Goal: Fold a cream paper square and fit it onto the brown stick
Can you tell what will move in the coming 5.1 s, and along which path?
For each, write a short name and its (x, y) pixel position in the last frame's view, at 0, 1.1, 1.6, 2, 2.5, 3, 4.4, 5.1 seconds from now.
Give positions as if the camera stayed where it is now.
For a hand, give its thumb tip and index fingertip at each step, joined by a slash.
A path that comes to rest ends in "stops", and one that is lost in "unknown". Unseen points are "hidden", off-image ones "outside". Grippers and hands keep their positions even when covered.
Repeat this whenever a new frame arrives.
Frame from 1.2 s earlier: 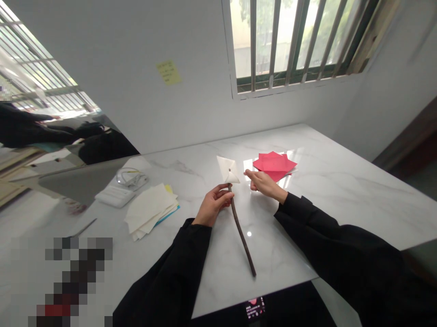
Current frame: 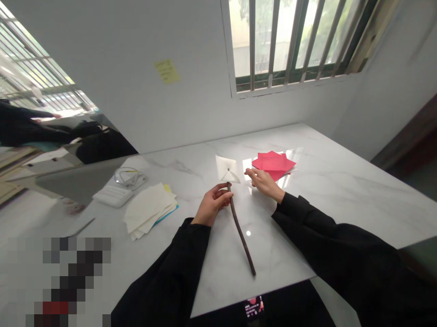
cream paper square: (227, 170) (227, 170) (220, 168) (215, 173) (211, 180) (222, 184) stops
brown stick: (240, 231) (240, 231) (242, 226) (248, 220) (251, 226) (260, 232) (259, 244) (254, 248)
left hand: (235, 193)/(232, 186) (235, 193)/(231, 186) (231, 190)/(227, 184) (224, 187)/(221, 183) (213, 181)/(212, 178) (220, 184)/(221, 180) (222, 185)/(225, 181) (224, 186)/(224, 179)
right hand: (246, 168)/(246, 178) (243, 170)/(249, 189) (235, 186)/(234, 195) (234, 206)/(232, 210) (236, 214)/(233, 218) (236, 179)/(235, 184) (232, 189)/(232, 188) (233, 188)/(234, 187)

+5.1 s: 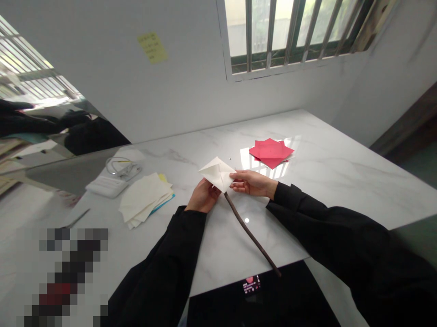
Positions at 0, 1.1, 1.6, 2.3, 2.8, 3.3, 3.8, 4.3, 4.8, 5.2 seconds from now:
cream paper square: (218, 174) (227, 168) (229, 167) (226, 172) (222, 171) (225, 170) (225, 166) (226, 171) (223, 171) (179, 170)
brown stick: (250, 233) (250, 224) stops
left hand: (219, 174)/(220, 167) (220, 176)/(214, 163) (221, 175)/(213, 165) (218, 172)/(215, 172) (208, 172)/(204, 170) (215, 176)/(205, 175) (218, 177)/(213, 164) (217, 178)/(212, 164) (208, 169)/(212, 162) (174, 166)/(169, 160)
right hand: (229, 176)/(230, 175) (232, 172)/(233, 170) (236, 168)/(235, 168) (231, 174)/(233, 154) (238, 167)/(235, 164) (244, 164)/(235, 161) (244, 163)/(237, 154) (240, 161)/(238, 155) stops

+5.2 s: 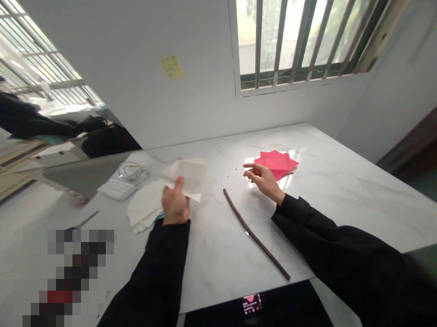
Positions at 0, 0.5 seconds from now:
cream paper square: (186, 177) (154, 198)
left hand: (182, 173)/(178, 168) (177, 199)/(169, 187)

